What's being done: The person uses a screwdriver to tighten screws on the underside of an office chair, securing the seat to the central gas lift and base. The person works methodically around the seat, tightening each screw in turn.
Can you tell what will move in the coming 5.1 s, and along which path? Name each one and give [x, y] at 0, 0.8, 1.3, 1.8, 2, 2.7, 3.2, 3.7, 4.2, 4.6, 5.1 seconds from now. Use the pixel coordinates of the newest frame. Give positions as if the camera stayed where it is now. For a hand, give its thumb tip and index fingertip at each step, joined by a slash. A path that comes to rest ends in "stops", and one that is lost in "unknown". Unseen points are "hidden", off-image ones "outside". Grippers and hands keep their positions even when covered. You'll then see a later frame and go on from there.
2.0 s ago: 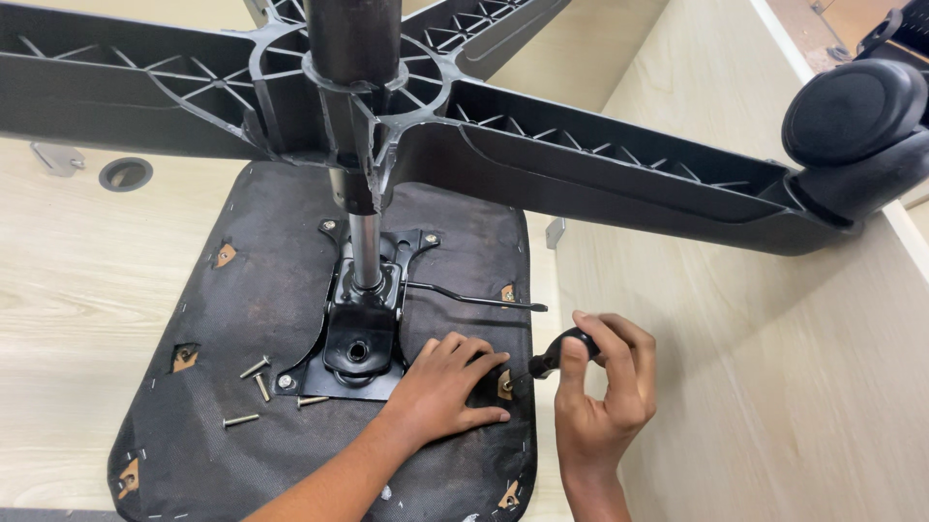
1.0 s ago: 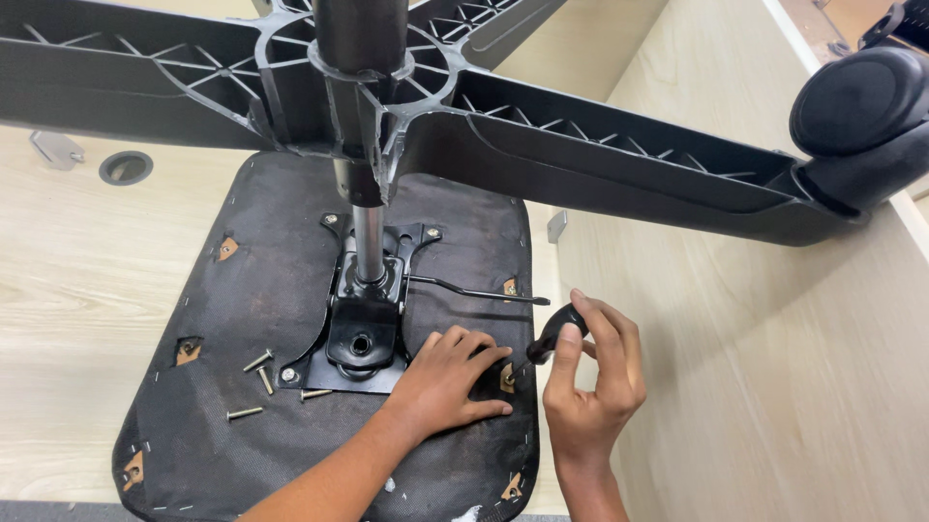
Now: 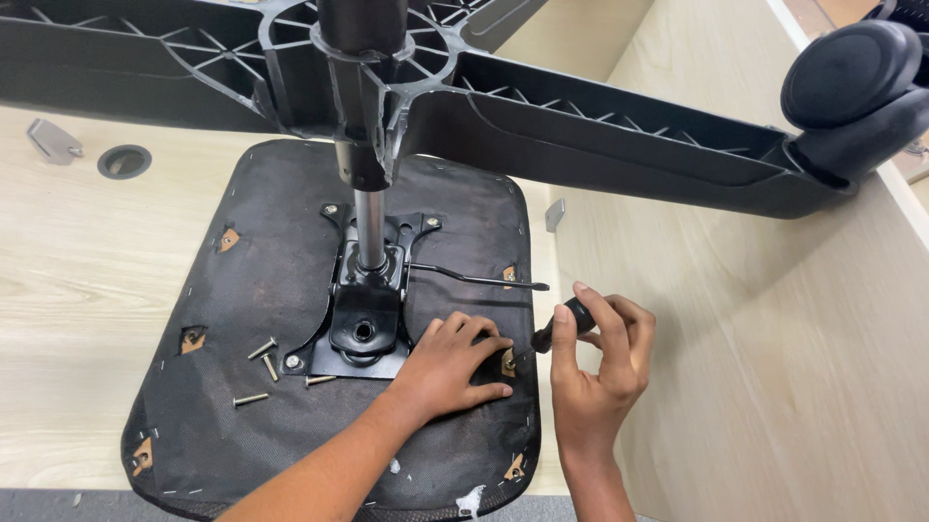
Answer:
left hand: [507, 398]/[506, 344] [507, 397]/[503, 345] [506, 398]/[503, 344] [505, 397]/[503, 345] [506, 396]/[503, 346] [500, 380]/[502, 360] stops
right hand: [567, 311]/[577, 288] [569, 322]/[573, 289] [567, 322]/[575, 294] [564, 319]/[578, 299] [574, 316]/[576, 287] [574, 314]/[569, 281] [570, 299]/[594, 287] [570, 317]/[586, 289] [562, 303]/[601, 294] [588, 311]/[597, 285] [552, 307]/[572, 285]

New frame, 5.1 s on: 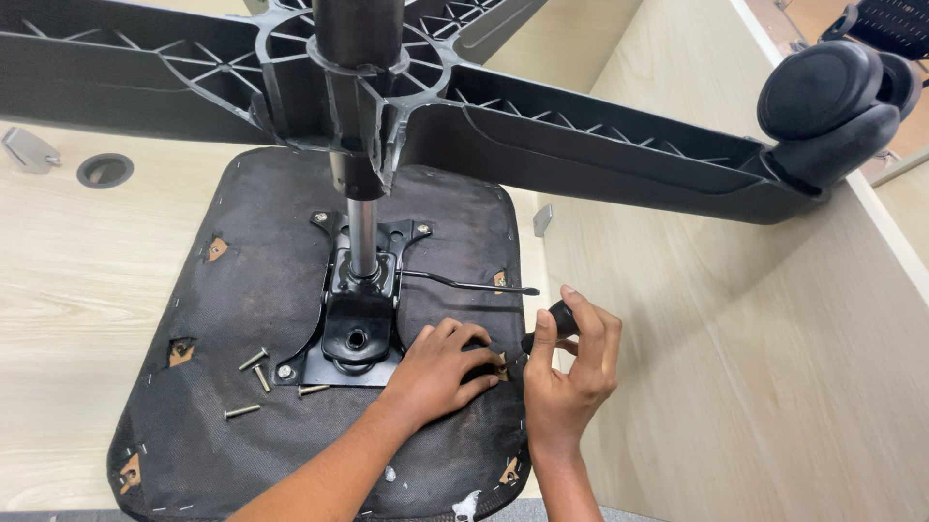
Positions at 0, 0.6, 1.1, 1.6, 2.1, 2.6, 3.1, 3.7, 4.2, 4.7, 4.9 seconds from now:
black-handled screwdriver: [536, 338] [541, 341] [533, 338] [530, 336] [502, 329] [494, 332] [497, 331] [526, 345] [549, 350] stops
silver screw: [314, 389] [314, 389] [314, 389] [314, 389] [319, 389] [324, 389] [330, 389] [370, 414] [447, 437] [521, 458] [520, 464]
left hand: [495, 385]/[497, 365] [495, 386]/[495, 366] [495, 385]/[498, 364] [466, 384]/[468, 367] [324, 404]/[316, 394] [319, 394]/[321, 387] [329, 397]/[318, 389] [368, 423]/[362, 404] [500, 454]/[501, 445] [522, 475]/[523, 460] [524, 484]/[523, 467]
right hand: [545, 312]/[563, 290] [568, 323]/[573, 295] [536, 307]/[558, 287] [541, 298]/[573, 270] [515, 283]/[539, 250] [503, 287]/[522, 259] [514, 288]/[532, 263] [560, 302]/[554, 281] [590, 305]/[584, 284] stops

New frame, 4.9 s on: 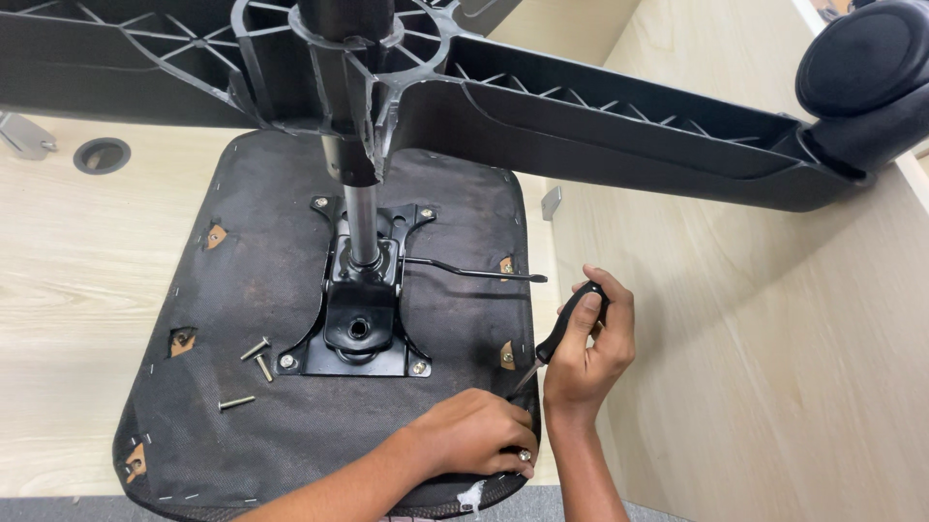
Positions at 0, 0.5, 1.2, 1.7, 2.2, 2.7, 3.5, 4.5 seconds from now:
black-handled screwdriver: [552, 342] [548, 344] [547, 344] [547, 345] [547, 344] [547, 345] [560, 377] [559, 390]
right hand: [594, 293]/[586, 270] [586, 292]/[579, 270] [583, 294]/[576, 273] [581, 293]/[575, 272] [585, 293]/[579, 272] [586, 294]/[579, 273] [605, 279]/[578, 321] [597, 305]/[561, 337]

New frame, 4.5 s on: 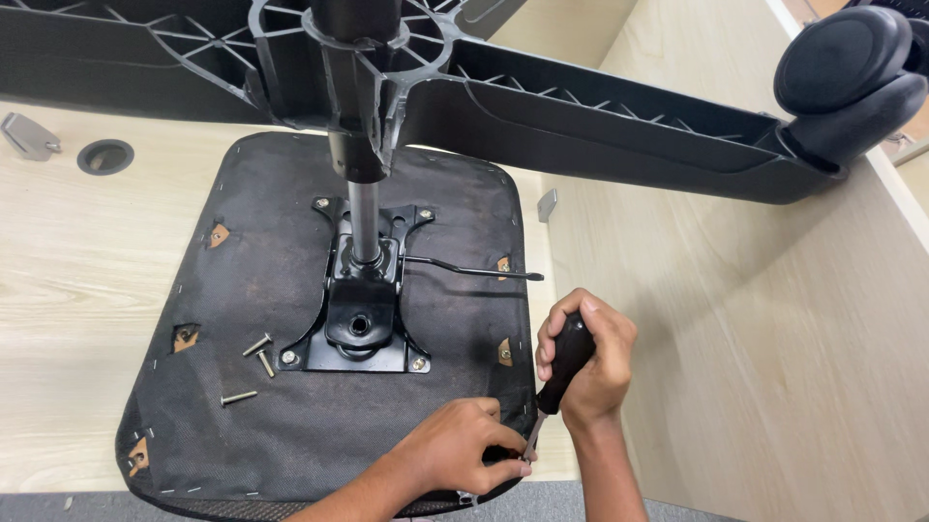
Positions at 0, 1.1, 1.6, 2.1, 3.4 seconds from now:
black-handled screwdriver: [556, 384] [557, 403] [557, 412] stops
right hand: [592, 301]/[557, 333] [593, 357]/[575, 334] [586, 351]/[574, 358] [570, 349]/[578, 358] [592, 389]/[581, 354]

